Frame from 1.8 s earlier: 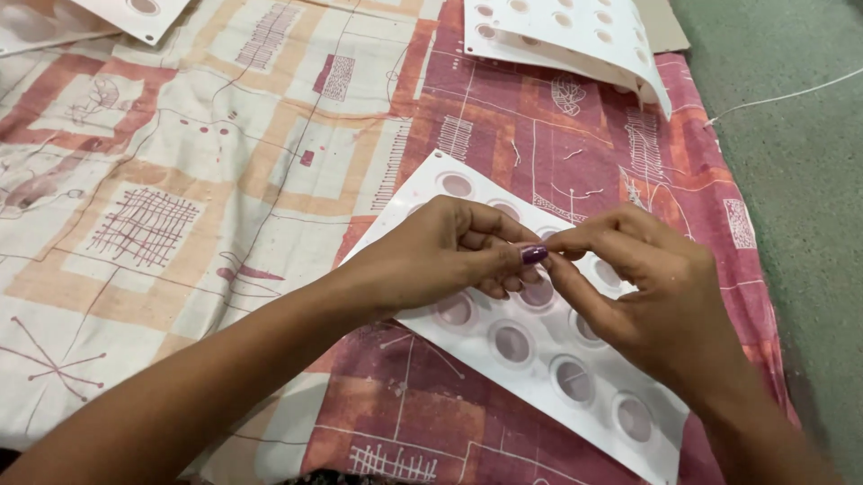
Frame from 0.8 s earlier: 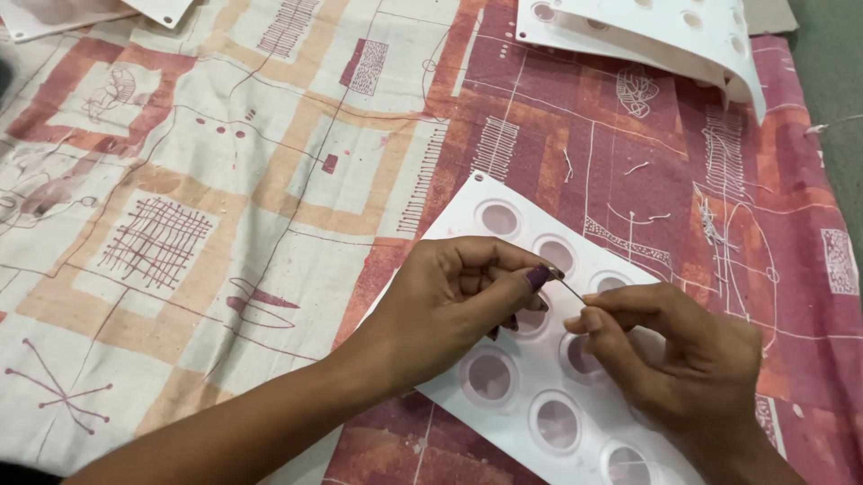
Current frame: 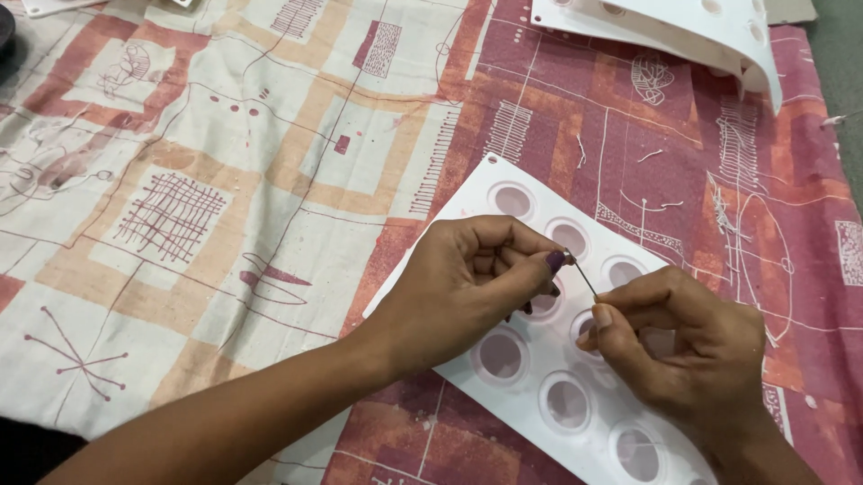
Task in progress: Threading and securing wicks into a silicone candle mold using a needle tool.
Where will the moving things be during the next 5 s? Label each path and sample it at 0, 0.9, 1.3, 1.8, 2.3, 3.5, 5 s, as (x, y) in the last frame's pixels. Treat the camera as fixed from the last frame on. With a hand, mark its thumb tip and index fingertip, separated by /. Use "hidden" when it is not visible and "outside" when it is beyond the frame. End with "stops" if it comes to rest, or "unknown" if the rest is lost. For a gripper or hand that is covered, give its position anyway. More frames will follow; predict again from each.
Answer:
long metal needle: (587, 280) (583, 288) (582, 288) (580, 290) (582, 289) (582, 293) (604, 298)
white cotton wick: (568, 255) (567, 258) (567, 258) (565, 259) (567, 261) hidden (590, 313)
left hand: (553, 264)/(560, 265) (552, 269)/(560, 267) (552, 270)/(560, 270) (553, 269)/(559, 271) (551, 273)/(561, 266) (549, 275)/(563, 269) (582, 330)/(590, 301)
right hand: (603, 314)/(607, 307) (597, 319)/(603, 317) (593, 320)/(601, 318) (590, 320)/(601, 319) (591, 323)/(603, 322) (595, 322)/(604, 326) (606, 310)/(604, 311)

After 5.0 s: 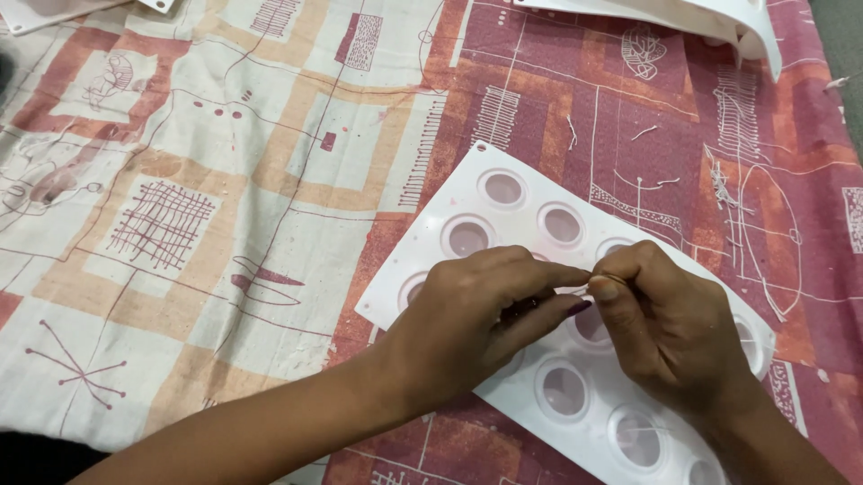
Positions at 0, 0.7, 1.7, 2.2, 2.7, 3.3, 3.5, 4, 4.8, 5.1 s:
long metal needle: (595, 275) hidden (581, 262) (581, 264) (578, 266) (575, 267) (575, 268) (572, 266) stops
white cotton wick: (577, 291) (581, 300) (568, 241) (569, 243) (566, 242) (566, 243) (500, 260) stops
left hand: (571, 309)/(577, 279) (576, 322)/(586, 288) (546, 260)/(557, 242) (546, 265)/(555, 245) (547, 262)/(556, 252) (547, 258)/(558, 251) (543, 261)/(556, 248) (545, 257)/(553, 248) (551, 255)/(559, 250) (548, 261)/(560, 251)
right hand: (597, 287)/(596, 288) (602, 296)/(597, 306) (593, 295)/(582, 274) (592, 296)/(582, 278) (588, 300)/(577, 279) (584, 298)/(576, 280) stops

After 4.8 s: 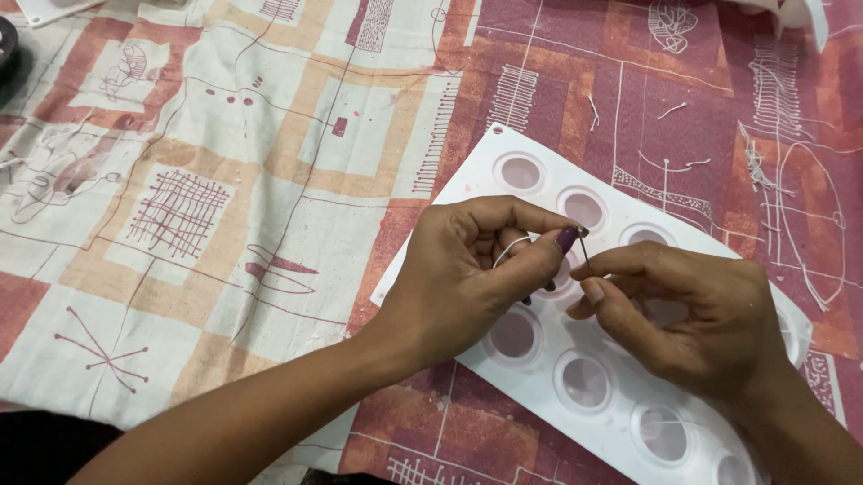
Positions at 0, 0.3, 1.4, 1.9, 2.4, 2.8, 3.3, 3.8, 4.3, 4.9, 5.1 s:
white silicone sphere mold: (583, 325) (583, 325) (583, 325) (583, 325) (583, 325) (583, 325) (606, 365) (606, 435) (606, 381) (592, 322) (586, 317)
long metal needle: (585, 252) (585, 251) (603, 247) (589, 257) (596, 246) (723, 340) outside outside outside outside outside
white cotton wick: (512, 247) (515, 248) (598, 221) (599, 240) (579, 223) (688, 318) (850, 461) outside outside outside outside
left hand: (563, 244)/(572, 239) (560, 250)/(574, 240) (554, 243)/(557, 181) (565, 257)/(569, 235) (554, 253)/(552, 243) (575, 470)/(584, 346) (571, 417)/(604, 396) outside/(624, 452) (655, 438)/(769, 350) outside/(691, 385) (679, 450)/(681, 330)
right hand: (595, 291)/(587, 272) (592, 288)/(586, 274) (606, 289)/(602, 265) (599, 293)/(593, 268) (615, 285)/(607, 268) (800, 310)/(797, 275) outside outside outside outside outside

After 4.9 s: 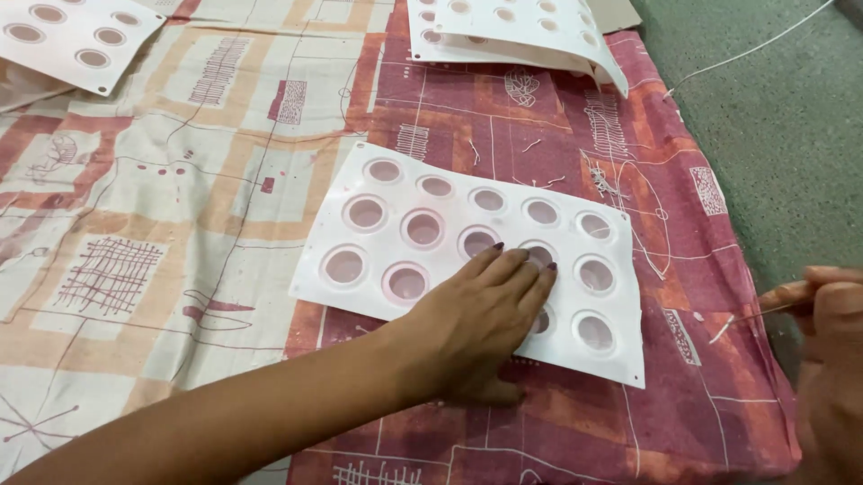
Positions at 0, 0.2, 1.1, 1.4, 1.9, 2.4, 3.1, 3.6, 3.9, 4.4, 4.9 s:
white silicone sphere mold: (477, 245) (476, 249) (459, 203) (454, 204) (460, 205) (466, 216) (466, 216) (464, 201) (460, 197) (514, 242) (508, 248)
long metal needle: (766, 311) (722, 296) (545, 237) (533, 243) (540, 242) (524, 239) hidden hidden hidden hidden (509, 215)
white cotton wick: (721, 330) (711, 333) hidden hidden hidden hidden (536, 249) (556, 240) (615, 242) (637, 294) (639, 303)
left hand: (518, 404)/(546, 265) (548, 314)/(543, 243) (460, 144)/(499, 163) (459, 145)/(496, 165) (465, 148)/(501, 169) (481, 170)/(511, 200) (491, 179)/(522, 209) (481, 156)/(516, 183) (471, 147)/(513, 172) (504, 191)/(528, 212) (534, 238)/(547, 234)
right hand: (846, 294)/(804, 295) (833, 302)/(795, 299) (563, 263)/(553, 256) (551, 268)/(548, 273) (557, 265)/(547, 268) (534, 254)/(540, 265) (549, 268)/(561, 278) (547, 267)/(553, 235) (515, 256)/(554, 179) (520, 260)/(564, 202) (520, 275)/(564, 213)

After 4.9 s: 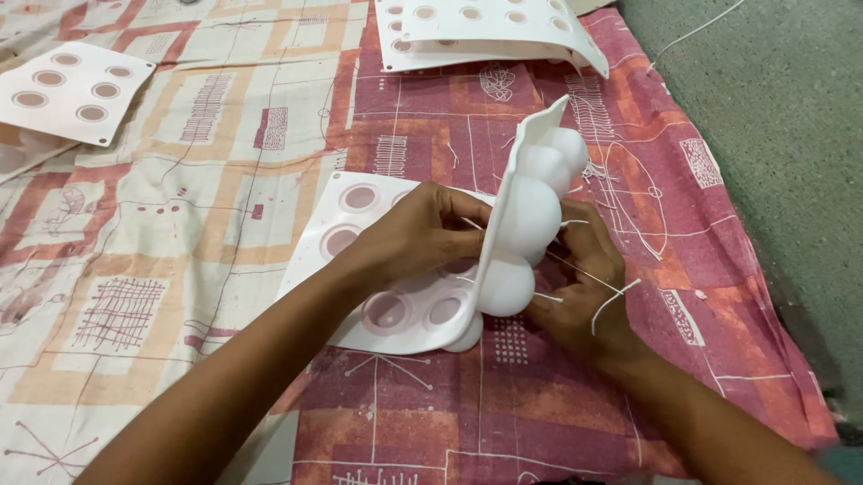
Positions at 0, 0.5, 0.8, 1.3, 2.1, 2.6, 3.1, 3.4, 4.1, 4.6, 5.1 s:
white silicone sphere mold: (479, 256) (479, 258) (483, 259) (476, 256) (473, 252) (462, 234) (453, 223) (455, 224) (450, 237) (461, 285) (461, 285)
long metal needle: (473, 224) (485, 226) (461, 222) (421, 216) (385, 181) (597, 307) (555, 248) (554, 252) (569, 297) (649, 468) hidden
white cotton wick: (614, 299) (622, 288) (583, 288) (564, 245) hidden hidden hidden hidden (553, 261) hidden hidden
left hand: (500, 244)/(514, 238) (508, 258)/(508, 237) (459, 243)/(481, 234) (385, 211)/(395, 204) (372, 197)/(381, 200) (512, 290)/(530, 273) (475, 246)/(472, 237) (479, 247)/(471, 240) (500, 296)/(489, 292) (585, 444)/(593, 432) (565, 401)/(552, 360)
right hand: (489, 283)/(526, 215) (491, 289)/(526, 224) (500, 284)/(530, 223) (503, 278)/(532, 239) (508, 282)/(538, 216) (513, 270)/(536, 224) (535, 255)/(535, 230) (539, 245)/(540, 230) (607, 215)/(599, 208) (721, 439)/(696, 420) (666, 343)/(637, 309)

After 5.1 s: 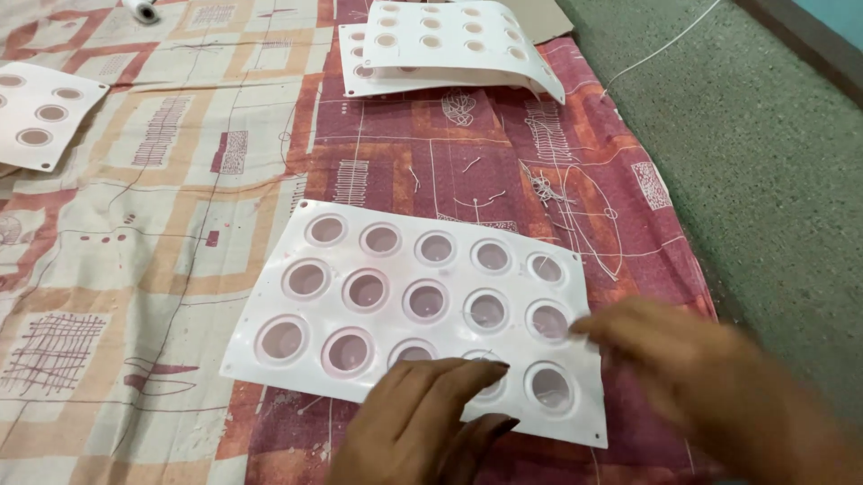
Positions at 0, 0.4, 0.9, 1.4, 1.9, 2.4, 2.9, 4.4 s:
long metal needle: hidden hidden hidden hidden hidden hidden (393, 237) (440, 279)
bunch of short white wicks: (543, 190) (543, 190) (576, 188) (540, 185) (474, 179) (247, 268) (238, 230) hidden
left hand: (508, 417)/(495, 376) (535, 227)/(521, 216) (545, 200)/(555, 161) (550, 183)/(542, 177) (479, 193)/(505, 221) (326, 246)/(351, 261) (322, 239)/(339, 260) (335, 260)/(346, 237)
right hand: (615, 355)/(588, 321) (602, 183)/(602, 181) (587, 201)/(593, 190) (634, 159)/(641, 154) (515, 188)/(522, 178) (386, 245)/(386, 207) (403, 235)/(407, 232) (389, 256)/(389, 237)

